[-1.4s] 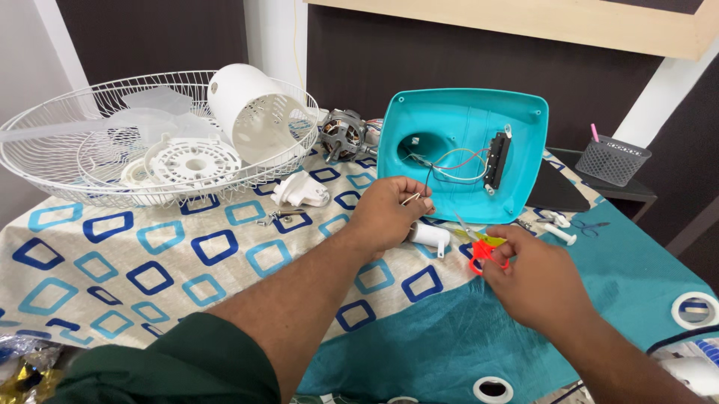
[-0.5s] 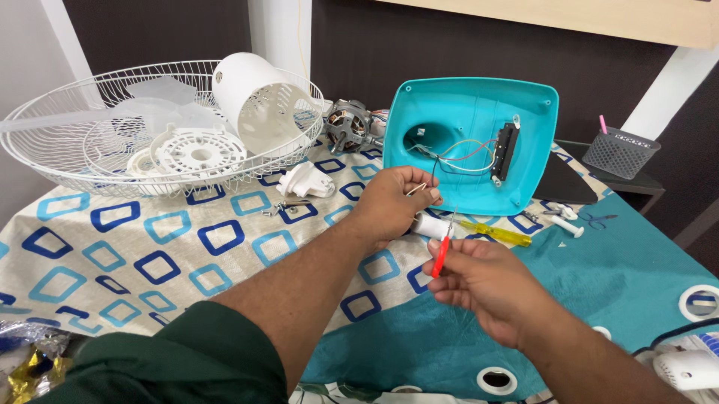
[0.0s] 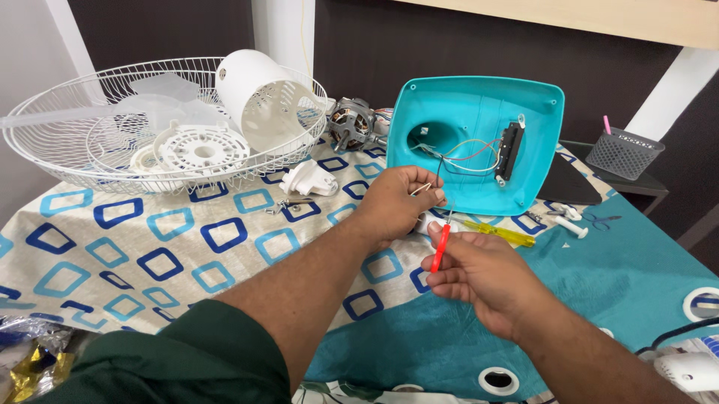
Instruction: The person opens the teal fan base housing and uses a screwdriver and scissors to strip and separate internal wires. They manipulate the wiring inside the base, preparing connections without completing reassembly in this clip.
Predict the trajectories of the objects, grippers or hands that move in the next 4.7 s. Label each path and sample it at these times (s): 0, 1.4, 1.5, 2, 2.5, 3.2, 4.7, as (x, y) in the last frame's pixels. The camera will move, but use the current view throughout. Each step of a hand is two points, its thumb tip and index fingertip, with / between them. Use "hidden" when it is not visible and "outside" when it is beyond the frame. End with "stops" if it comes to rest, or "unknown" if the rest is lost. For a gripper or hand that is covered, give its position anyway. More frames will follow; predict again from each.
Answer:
red-handled scissors: (443, 240) (442, 239) (442, 238) (442, 236) (441, 235) (477, 232) (446, 228)
right hand: (436, 228)/(432, 252) (442, 221)/(431, 246) (445, 220)/(434, 245) (449, 216)/(430, 244) (440, 219)/(432, 241) (467, 221)/(465, 233) (435, 219)/(438, 241)

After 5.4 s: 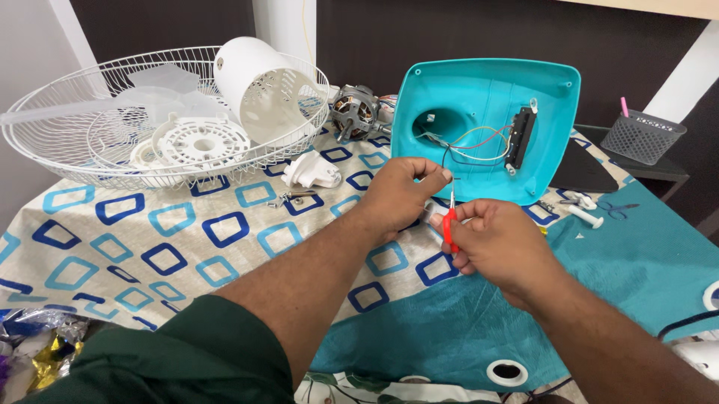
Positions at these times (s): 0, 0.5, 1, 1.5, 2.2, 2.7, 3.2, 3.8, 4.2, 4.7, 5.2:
red-handled scissors: (451, 218) (452, 217) (452, 214) (450, 213) (453, 209) (467, 204) (546, 214) (570, 225) (570, 228) (564, 224) (562, 230)
white cylindrical capacitor: (434, 213) (432, 214) (431, 215) (431, 218) (435, 218) (439, 220) (442, 220) (444, 221) (449, 222) (452, 219) (455, 219)
left hand: (450, 174)/(449, 187) (451, 177)/(448, 189) (452, 173)/(449, 189) (451, 174)/(447, 188) (451, 172)/(449, 184) (450, 173)/(449, 184) (452, 178)/(445, 192) (447, 194)/(441, 184) (437, 186)/(420, 155) (446, 181)/(429, 148) (455, 188)/(456, 168)
right hand: (439, 219)/(444, 229) (438, 219)/(444, 226) (436, 213)/(446, 226) (436, 209)/(445, 228) (448, 214)/(448, 223) (450, 208)/(462, 211) (541, 225)/(560, 210) (582, 235)/(588, 222) (576, 236)/(583, 224) (569, 230)/(568, 221) (557, 227)/(557, 214)

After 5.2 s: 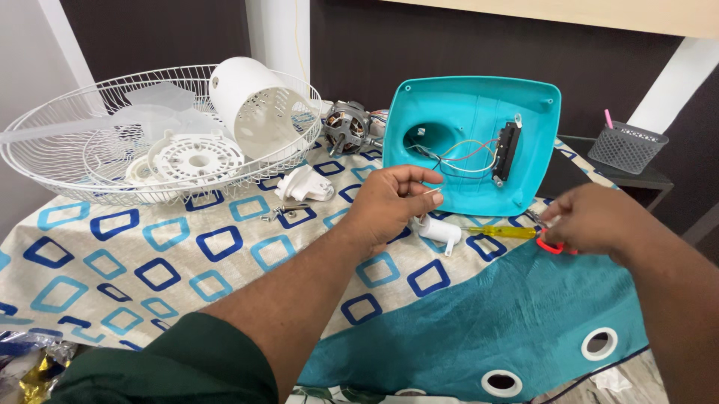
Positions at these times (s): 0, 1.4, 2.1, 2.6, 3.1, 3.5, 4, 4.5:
red-handled scissors: (548, 240) (549, 235) (548, 235) (557, 238) (568, 241) stops
white cylindrical capacitor: (440, 231) (613, 228) (626, 235) (636, 240) stops
bunch of thin coloured wires: (440, 160) (438, 159) (451, 158) (466, 157) (480, 150) (491, 144) (457, 161) (437, 162)
left hand: (442, 200)/(443, 180) (400, 164)/(404, 148) (426, 183)/(445, 171) (453, 170)/(463, 164) (503, 166)/(487, 172) (487, 147)/(484, 155) (470, 183)/(470, 182) (446, 199)/(445, 201)
right hand: (543, 237)/(543, 224) (577, 228)/(591, 221) (548, 244)/(547, 230) (501, 186)/(541, 152) (489, 188)/(518, 151) (487, 184)/(506, 147) (492, 183)/(499, 163) (466, 201)/(470, 200)

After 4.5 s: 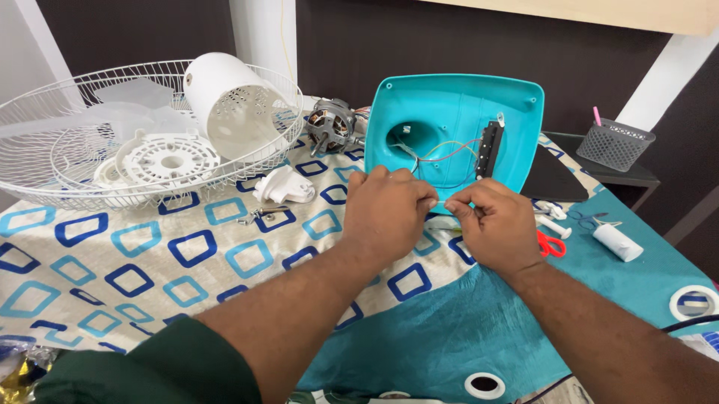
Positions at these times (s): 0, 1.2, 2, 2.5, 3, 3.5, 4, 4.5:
bunch of thin coloured wires: (420, 164) (418, 164) (448, 146) (416, 165) (415, 165) (415, 164) (417, 163) (478, 151)
left hand: (430, 202)/(429, 204) (425, 212)/(420, 211) (465, 175)/(466, 178) (439, 206)/(437, 208) (435, 203)/(434, 203) (431, 203)/(432, 204) (441, 218)/(438, 217) (472, 167)/(479, 135)
right hand: (451, 203)/(455, 203) (473, 188)/(488, 178) (475, 189)/(487, 164) (457, 207)/(459, 178) (456, 204)/(457, 200) (463, 202)/(462, 197) (483, 185)/(494, 172) (471, 191)/(480, 168)

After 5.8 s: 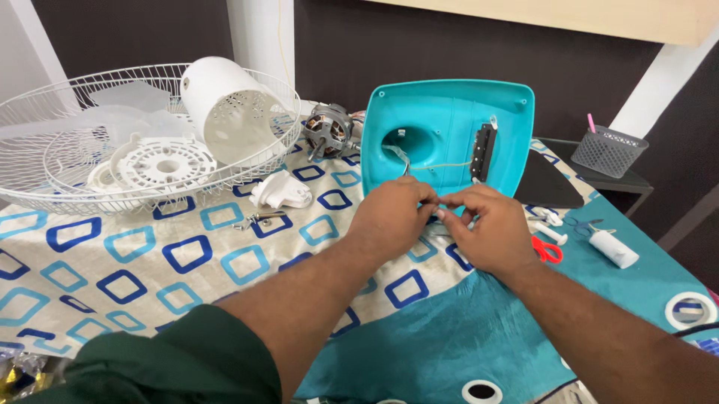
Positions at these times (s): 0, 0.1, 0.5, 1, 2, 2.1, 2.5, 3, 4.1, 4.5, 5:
bunch of thin coloured wires: (408, 169) (410, 169) (409, 171) (410, 170) (408, 151) (408, 152) (412, 163) (407, 168) (404, 165) (399, 182) (399, 182)
left hand: (434, 207)/(432, 204) (434, 207)/(432, 205) (433, 208)/(430, 209) (433, 207)/(429, 207) (470, 170)/(467, 172) (468, 171)/(465, 175) (442, 196)/(438, 197) (433, 204)/(431, 207) (424, 194)/(428, 192) (370, 178)/(375, 162) (370, 227)/(387, 203)
right hand: (442, 214)/(444, 200) (443, 214)/(445, 206) (447, 212)/(451, 209) (444, 216)/(450, 201) (465, 199)/(476, 172) (466, 199)/(476, 173) (456, 206)/(467, 184) (447, 212)/(451, 209) (476, 191)/(478, 188) (471, 190)/(477, 190) (443, 204)/(459, 208)

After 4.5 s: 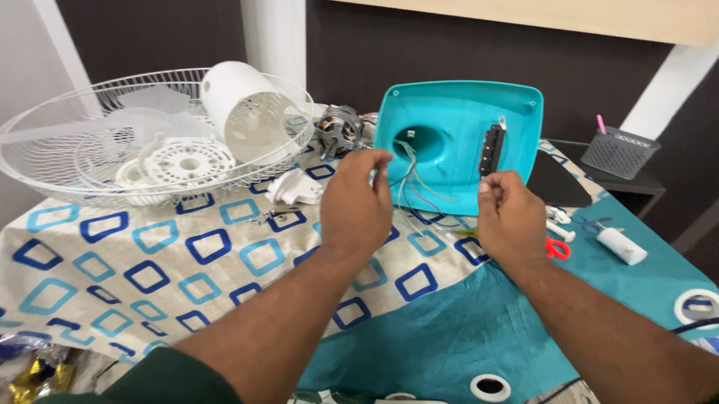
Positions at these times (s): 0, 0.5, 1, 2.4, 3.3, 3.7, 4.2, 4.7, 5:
red-handled scissors: (555, 248) (555, 248) (555, 248) (555, 248) (540, 237) (544, 228) (485, 248) (491, 247) (476, 233)
bunch of thin coloured wires: (412, 177) (412, 177) (422, 186) (414, 168) (408, 165) (407, 161) (404, 162) stops
left hand: (383, 172)/(388, 156) (382, 221)/(399, 197) (406, 190)/(418, 178) (433, 199)/(429, 194) (420, 191)/(427, 183) (419, 188)/(422, 187) stops
right hand: (481, 185)/(487, 185) (453, 199)/(469, 203) (444, 209)/(453, 187) (440, 223)/(452, 214) (526, 250)/(550, 234) (524, 247)/(549, 225) (487, 256)/(493, 245) (495, 251)/(495, 230) (480, 248)/(477, 228)

